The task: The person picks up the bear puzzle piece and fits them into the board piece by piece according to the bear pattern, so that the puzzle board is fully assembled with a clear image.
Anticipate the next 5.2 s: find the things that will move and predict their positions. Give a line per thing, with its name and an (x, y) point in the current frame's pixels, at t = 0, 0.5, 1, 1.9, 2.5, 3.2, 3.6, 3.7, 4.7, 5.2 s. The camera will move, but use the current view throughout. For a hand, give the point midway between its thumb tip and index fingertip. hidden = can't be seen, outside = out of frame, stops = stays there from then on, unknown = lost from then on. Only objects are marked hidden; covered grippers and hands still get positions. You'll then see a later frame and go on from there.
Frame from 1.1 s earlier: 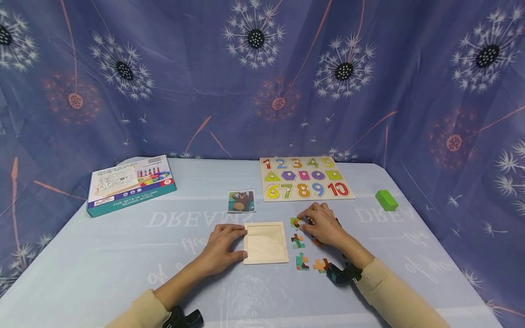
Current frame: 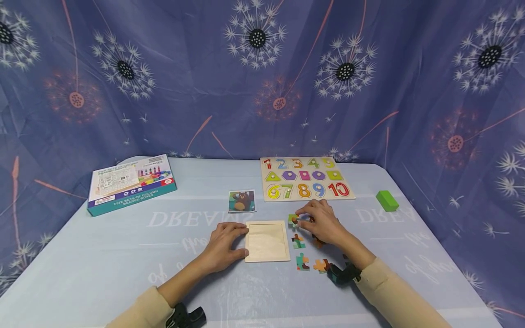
green corner puzzle piece: (293, 220) (280, 221) (264, 223) (256, 230) stops
right hand: (297, 221) (284, 223) (269, 225) (259, 231) (257, 232) (256, 232) (256, 232) (256, 232) (291, 219) (311, 218)

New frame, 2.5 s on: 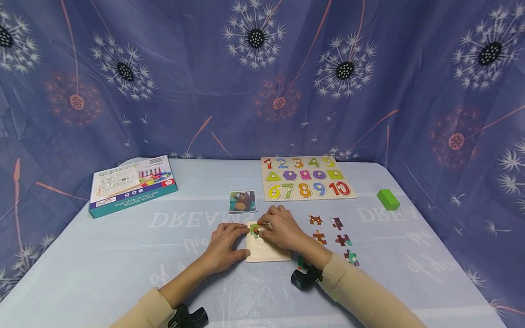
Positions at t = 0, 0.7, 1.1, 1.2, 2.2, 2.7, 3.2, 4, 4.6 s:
right hand: (258, 232) (257, 232) (257, 232) (257, 232) (291, 218) (312, 217) (318, 221) stops

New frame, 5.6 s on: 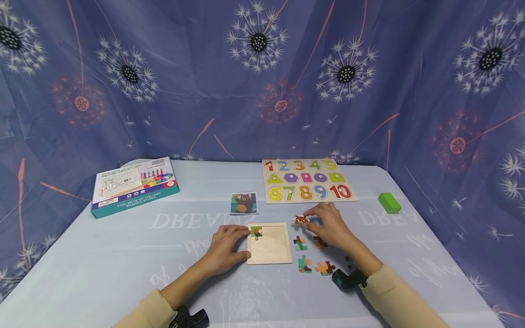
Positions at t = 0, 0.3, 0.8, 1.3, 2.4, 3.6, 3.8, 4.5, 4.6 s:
brown bear-face puzzle piece: (301, 220) (287, 224) (274, 229) (268, 230) stops
right hand: (305, 223) (291, 227) (278, 231) (272, 233) stops

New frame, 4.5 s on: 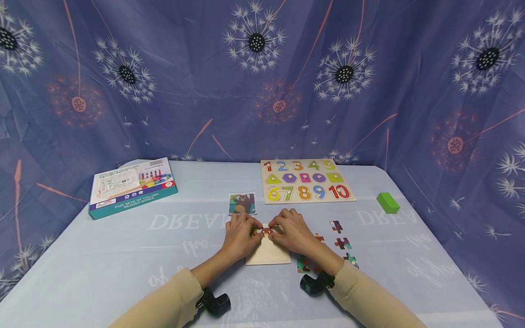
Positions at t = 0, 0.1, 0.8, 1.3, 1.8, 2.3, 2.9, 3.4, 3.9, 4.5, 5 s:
right hand: (269, 235) (269, 235) (269, 235) (270, 235) (269, 235) (283, 225) (322, 223) (340, 226) stops

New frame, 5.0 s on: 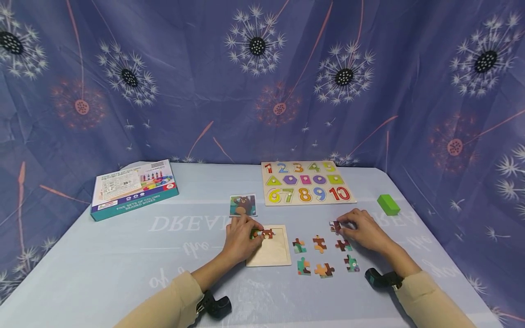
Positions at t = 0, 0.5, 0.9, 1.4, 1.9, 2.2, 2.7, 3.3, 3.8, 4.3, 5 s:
dark purple corner puzzle piece: (336, 227) (313, 226) (291, 230) (281, 232) stops
right hand: (341, 228) (317, 229) (295, 233) (284, 234) stops

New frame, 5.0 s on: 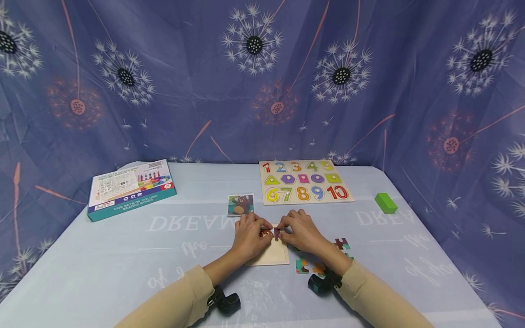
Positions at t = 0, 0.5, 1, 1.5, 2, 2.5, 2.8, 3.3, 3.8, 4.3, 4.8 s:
left hand: (271, 235) (267, 235) (246, 244) stops
right hand: (280, 236) (280, 236) (279, 236) (279, 236) (280, 234) (296, 241) (302, 248) (302, 249) (301, 251) stops

